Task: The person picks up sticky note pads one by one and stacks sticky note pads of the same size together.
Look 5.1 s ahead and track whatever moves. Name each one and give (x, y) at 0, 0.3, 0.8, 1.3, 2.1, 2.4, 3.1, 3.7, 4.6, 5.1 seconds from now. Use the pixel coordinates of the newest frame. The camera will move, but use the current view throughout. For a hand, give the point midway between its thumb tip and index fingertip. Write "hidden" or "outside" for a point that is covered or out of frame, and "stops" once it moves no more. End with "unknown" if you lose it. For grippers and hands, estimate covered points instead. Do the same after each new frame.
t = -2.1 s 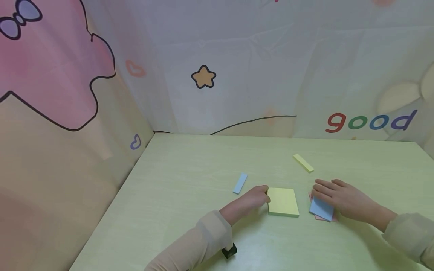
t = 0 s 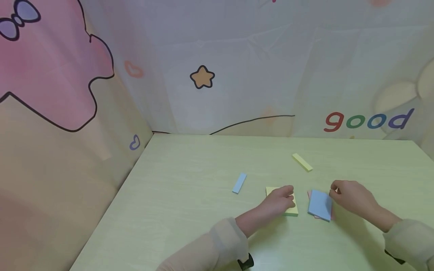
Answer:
left hand: (290, 191) (307, 198) (313, 203) unknown
right hand: (325, 190) (329, 195) (330, 197) (327, 199) (326, 198) (328, 193) (326, 189) (326, 190) (322, 192) (322, 192)

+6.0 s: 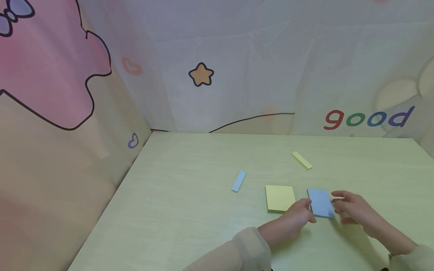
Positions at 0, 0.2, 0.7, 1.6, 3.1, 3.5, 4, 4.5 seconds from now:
right hand: (327, 194) (328, 197) (327, 198) (326, 194) (281, 179) (273, 177) (266, 175) (259, 173)

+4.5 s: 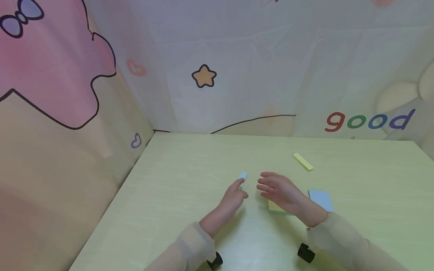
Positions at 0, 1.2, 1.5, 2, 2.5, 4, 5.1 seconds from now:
narrow blue sticky note pad: (241, 181) (240, 181) (240, 182) (241, 187) (240, 190) stops
left hand: (245, 183) (237, 182) (238, 184) (239, 188) (238, 192) (237, 195) (237, 196)
right hand: (261, 174) (244, 180) (244, 181) (245, 184) (245, 188) (263, 175) (293, 156)

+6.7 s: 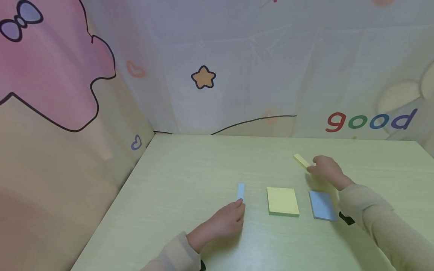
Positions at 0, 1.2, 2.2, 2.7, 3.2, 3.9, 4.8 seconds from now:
narrow yellow sticky note pad: (303, 163) (303, 162) (298, 162) (291, 162) (284, 165) (275, 169) (261, 176)
right hand: (306, 164) (308, 169) (306, 167) (300, 166) (295, 168) (286, 171) (274, 176)

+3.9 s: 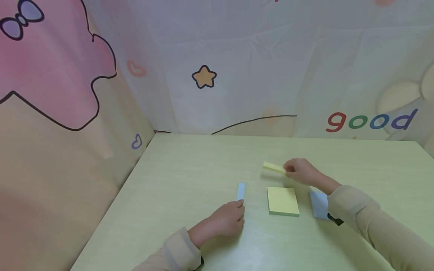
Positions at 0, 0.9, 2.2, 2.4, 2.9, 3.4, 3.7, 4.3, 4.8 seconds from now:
narrow yellow sticky note pad: (275, 169) (262, 175) (256, 184) (254, 186) (252, 189) (251, 192) (249, 193) (247, 194) (244, 195)
right hand: (286, 171) (274, 175) (264, 179) (263, 180) (260, 180) (258, 182) (257, 181) (254, 180) (249, 179)

